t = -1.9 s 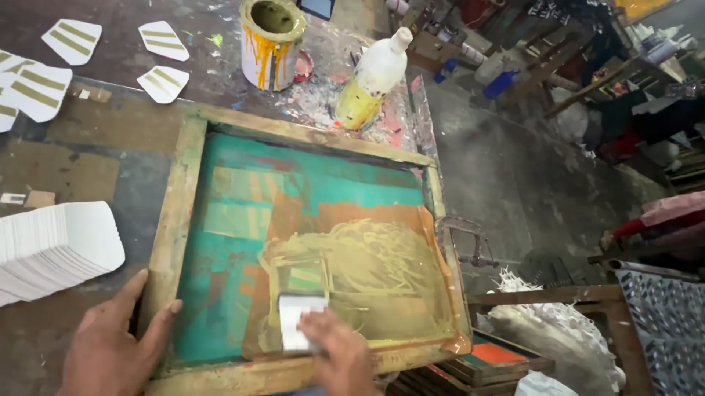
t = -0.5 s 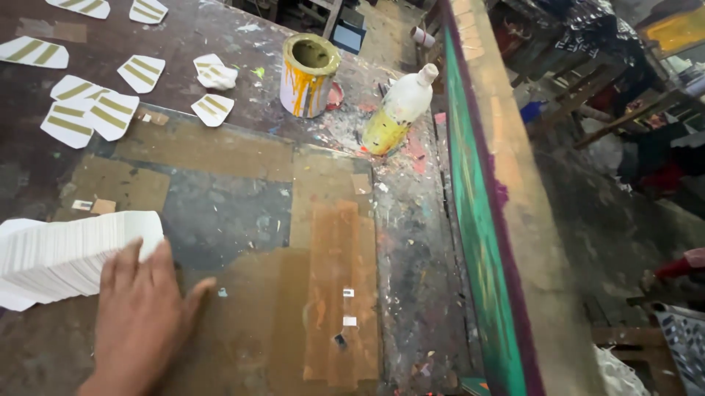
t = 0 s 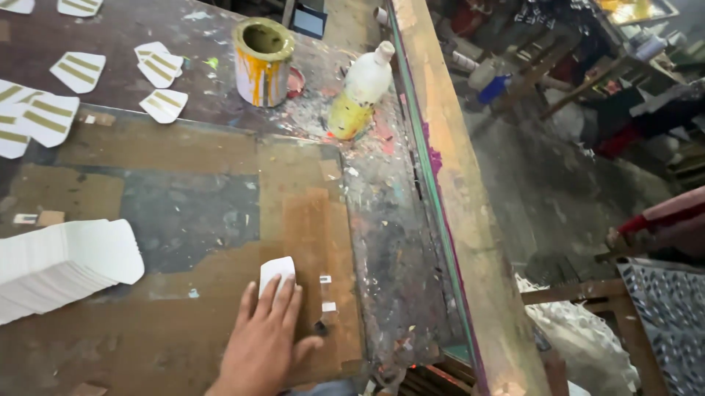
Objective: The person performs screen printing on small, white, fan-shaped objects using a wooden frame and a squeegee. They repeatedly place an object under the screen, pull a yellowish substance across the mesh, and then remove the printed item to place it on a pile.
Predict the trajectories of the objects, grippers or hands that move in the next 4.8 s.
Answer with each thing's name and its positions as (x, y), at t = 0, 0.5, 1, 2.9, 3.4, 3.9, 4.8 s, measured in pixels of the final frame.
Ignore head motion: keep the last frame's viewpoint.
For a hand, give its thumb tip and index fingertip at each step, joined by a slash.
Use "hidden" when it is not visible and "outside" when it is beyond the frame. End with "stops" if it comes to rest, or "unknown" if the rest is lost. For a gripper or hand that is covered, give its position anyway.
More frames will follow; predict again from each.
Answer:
wooden screen printing frame: hidden (429, 222) (305, 260) hidden hidden hidden (354, 225)
small squeegee: hidden (501, 324) (348, 353) hidden hidden hidden (443, 314)
white fan-shaped piece: (278, 277) (307, 291) hidden (62, 15) stops
white fan-shaped piece: hidden hidden hidden (97, 250) (282, 273) (309, 287) hidden
left hand: (321, 344)/(298, 285) (328, 381)/(311, 308) (172, 310)/(143, 289) (171, 290)/(125, 259) (323, 333)/(301, 277) (341, 375)/(327, 308) (246, 332)/(239, 258)

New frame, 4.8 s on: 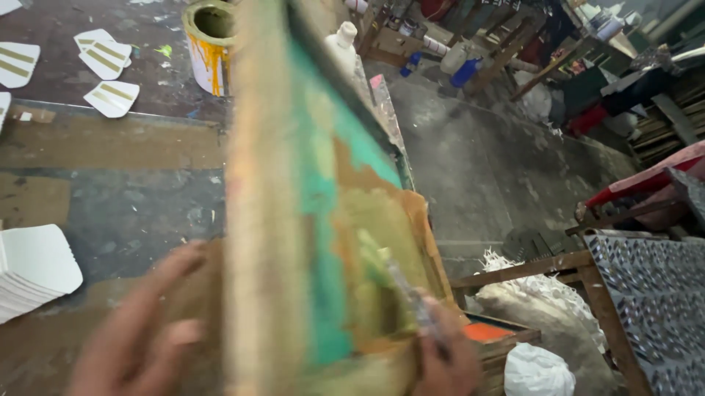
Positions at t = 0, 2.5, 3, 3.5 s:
white fan-shaped piece: hidden (92, 250) (259, 269) (51, 91)
left hand: (203, 326)/(194, 253) (128, 282)/(51, 243) (296, 335)/(276, 278) (258, 342)/(244, 269)

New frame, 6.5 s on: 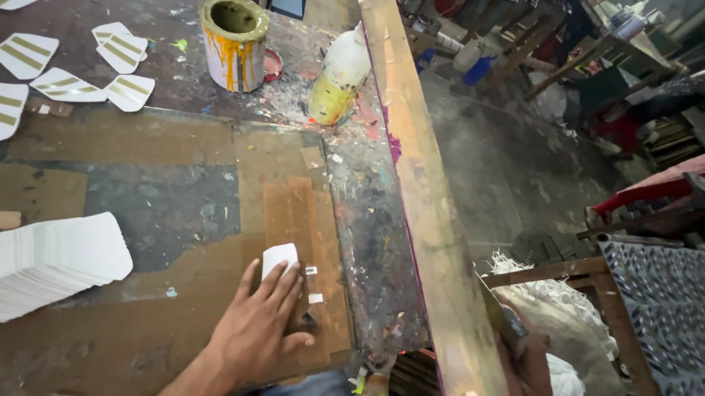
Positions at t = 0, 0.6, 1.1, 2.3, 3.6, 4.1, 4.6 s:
wooden screen printing frame: hidden (330, 212) (276, 253) (284, 248) hidden hidden hidden
small squeegee: hidden (420, 297) (359, 297) (285, 347) hidden hidden hidden
white fan-shaped piece: (280, 264) hidden hidden hidden outside stops
white fan-shaped piece: hidden hidden hidden hidden (72, 248) (253, 261) (284, 280)
left hand: (316, 344)/(299, 279) (203, 319)/(206, 253) (87, 307)/(111, 292) (133, 322)/(105, 295) (132, 274)/(78, 242) (298, 325)/(278, 269) (308, 358)/(286, 289)

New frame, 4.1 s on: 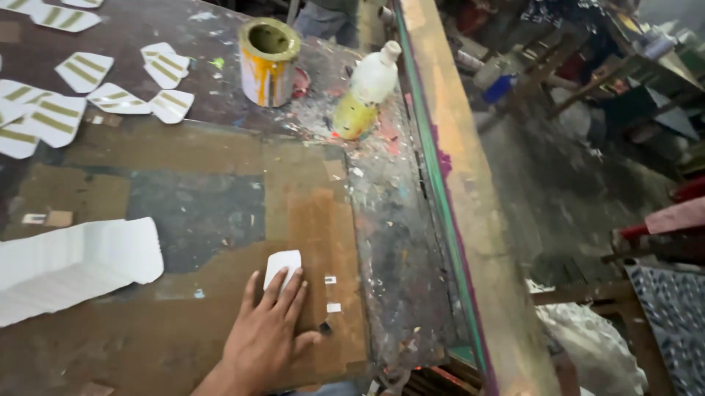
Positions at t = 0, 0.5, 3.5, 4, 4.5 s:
white fan-shaped piece: (283, 270) (316, 290) (63, 9) stops
white fan-shaped piece: hidden hidden (207, 237) (299, 266) (201, 66)
left hand: (322, 336)/(305, 279) (334, 369)/(314, 299) (219, 291)/(229, 266) (334, 335)/(318, 279) (284, 327)/(276, 257)

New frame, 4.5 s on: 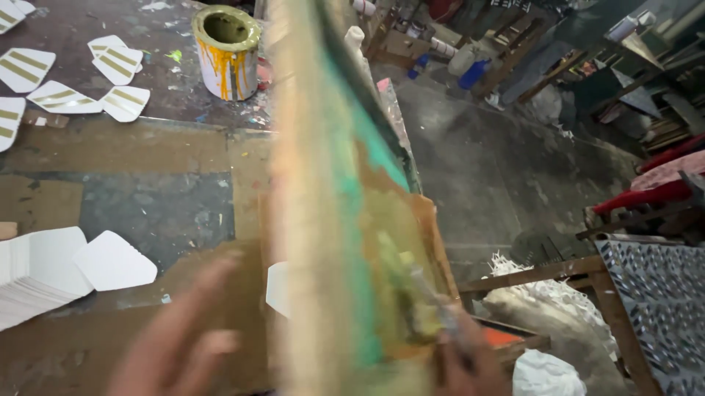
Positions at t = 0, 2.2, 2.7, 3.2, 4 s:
white fan-shaped piece: (113, 262) (100, 271) (260, 272) (60, 96) (60, 96)
left hand: (233, 336)/(224, 265) (176, 298)/(136, 269) (300, 336)/(280, 277) (262, 356)/(244, 287) (144, 339)/(99, 308)

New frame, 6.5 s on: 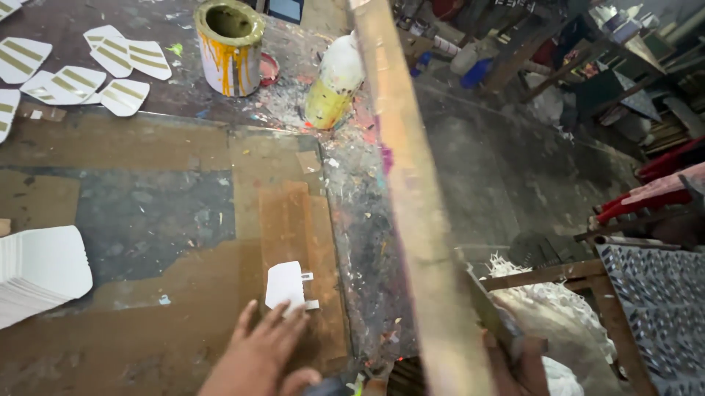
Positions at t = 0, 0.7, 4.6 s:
wooden screen printing frame: (419, 209) (277, 255) (350, 209)
small squeegee: (490, 310) (275, 314) (439, 305)
white fan-shaped piece: (285, 287) hidden (31, 19)
left hand: (317, 375)/(300, 313) (137, 330)/(94, 302) (238, 354)/(229, 279)
right hand: (495, 367)/(510, 341) (308, 332)/(283, 313) (429, 335)/(438, 307)

